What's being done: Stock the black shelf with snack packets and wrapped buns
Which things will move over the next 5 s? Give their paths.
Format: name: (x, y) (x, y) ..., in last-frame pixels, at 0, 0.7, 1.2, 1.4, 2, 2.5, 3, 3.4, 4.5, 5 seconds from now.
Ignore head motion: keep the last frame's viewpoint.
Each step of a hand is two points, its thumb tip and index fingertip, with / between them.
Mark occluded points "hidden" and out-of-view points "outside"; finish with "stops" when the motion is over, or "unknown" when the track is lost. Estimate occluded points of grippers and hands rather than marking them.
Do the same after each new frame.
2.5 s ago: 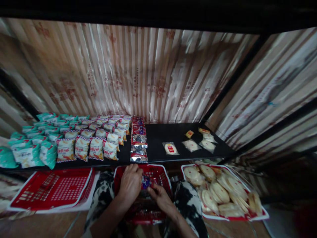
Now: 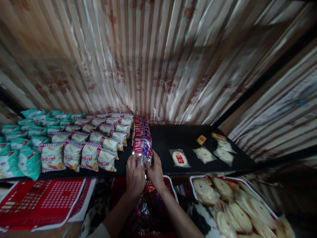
left hand: (141, 165)/(142, 155) (146, 156)/(146, 148) (145, 157)/(145, 149) (145, 156)/(144, 149) (144, 156)/(144, 149) (145, 156)/(145, 149) (146, 156)/(145, 148) (149, 170)/(155, 164) (139, 216)/(138, 203) unknown
right hand: (148, 160)/(152, 151) (152, 150)/(151, 143) (134, 137)/(136, 130) (134, 137)/(135, 131) (134, 137)/(135, 131) (134, 136)/(136, 130) (145, 137)/(143, 133) (165, 163)/(162, 156) unknown

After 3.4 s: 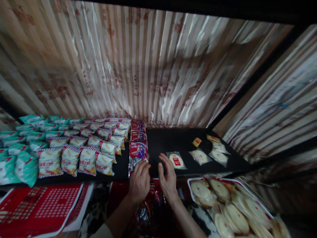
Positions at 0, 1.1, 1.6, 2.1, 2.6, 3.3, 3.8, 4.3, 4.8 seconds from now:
red and silver foil snack packet: hidden (137, 211) (137, 210) (139, 216) (150, 227) (161, 168) (151, 137) (141, 125) (138, 125)
left hand: (146, 172)/(151, 166) (137, 222)/(136, 208) unknown

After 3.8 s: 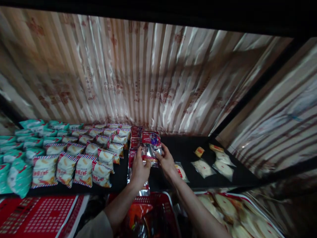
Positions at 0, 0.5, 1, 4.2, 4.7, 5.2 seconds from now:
red and silver foil snack packet: (151, 147) (141, 133) (139, 133) (138, 135) stops
red and silver foil snack packet: hidden hidden hidden (141, 232) outside (141, 230)
left hand: (147, 160)/(141, 146) (143, 144)/(146, 138) (141, 141)/(143, 138) outside unknown
right hand: (154, 151)/(159, 143) (146, 134)/(146, 131) (141, 132)/(141, 131) (147, 225)/(145, 220) (153, 236)/(154, 222) outside/(165, 227)

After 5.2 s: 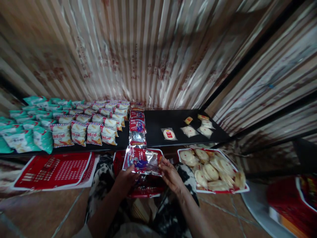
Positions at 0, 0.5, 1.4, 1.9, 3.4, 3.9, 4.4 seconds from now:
red and silver foil snack packet: (143, 161) (140, 156) (150, 127) (145, 107) (136, 105) stops
left hand: (138, 171)/(138, 168) (144, 158)/(143, 156) (148, 137)/(146, 134) (144, 116)/(140, 109) (136, 112)/(137, 111) (140, 115)/(140, 112) (139, 116)/(140, 114)
right hand: (158, 166)/(158, 159) (148, 175)/(149, 156) (158, 123)/(154, 128) (149, 104)/(148, 107) (137, 105)/(137, 104) (135, 107)/(135, 105) (134, 107)/(134, 105)

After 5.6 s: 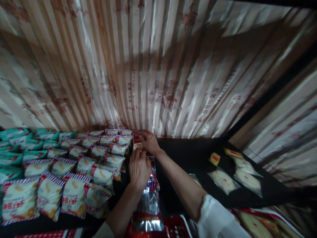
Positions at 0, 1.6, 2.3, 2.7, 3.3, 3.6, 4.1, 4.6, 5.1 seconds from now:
red and silver foil snack packet: hidden outside outside (173, 213) (157, 160) (148, 148) (142, 149) stops
left hand: (146, 156)/(147, 151) outside outside/(163, 235) outside/(160, 213) (155, 181)/(148, 163) (147, 166)/(149, 156) (141, 163)/(144, 154) (143, 165)/(145, 156) (147, 164)/(146, 154)
right hand: (141, 135)/(139, 132) outside outside (189, 230)/(177, 219) (163, 161)/(163, 156) (156, 148)/(158, 139) (150, 148)/(148, 145) (148, 151)/(147, 146) (140, 141)/(136, 139)

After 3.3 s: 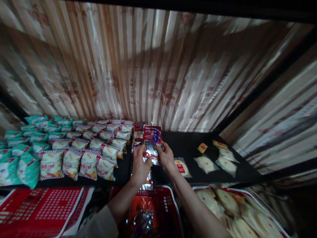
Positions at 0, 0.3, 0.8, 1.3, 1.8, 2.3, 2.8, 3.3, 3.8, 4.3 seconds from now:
red and silver foil snack packet: (152, 143) (145, 134) (141, 136) stops
left hand: (148, 156)/(144, 145) (143, 146)/(146, 140) (139, 145)/(142, 139) (141, 147)/(143, 141) (144, 146)/(144, 139) (143, 147)/(143, 141) (143, 146)/(143, 140) (142, 146)/(143, 140) (141, 146)/(143, 140) (144, 156)/(149, 151)
right hand: (156, 143)/(157, 141) (152, 135)/(154, 129) (148, 136)/(146, 133) (146, 137)/(145, 134) (139, 129)/(136, 128) (136, 130)/(136, 128) (135, 130)/(135, 127) (134, 130)/(135, 126) (138, 125)/(138, 123) (162, 142)/(161, 137)

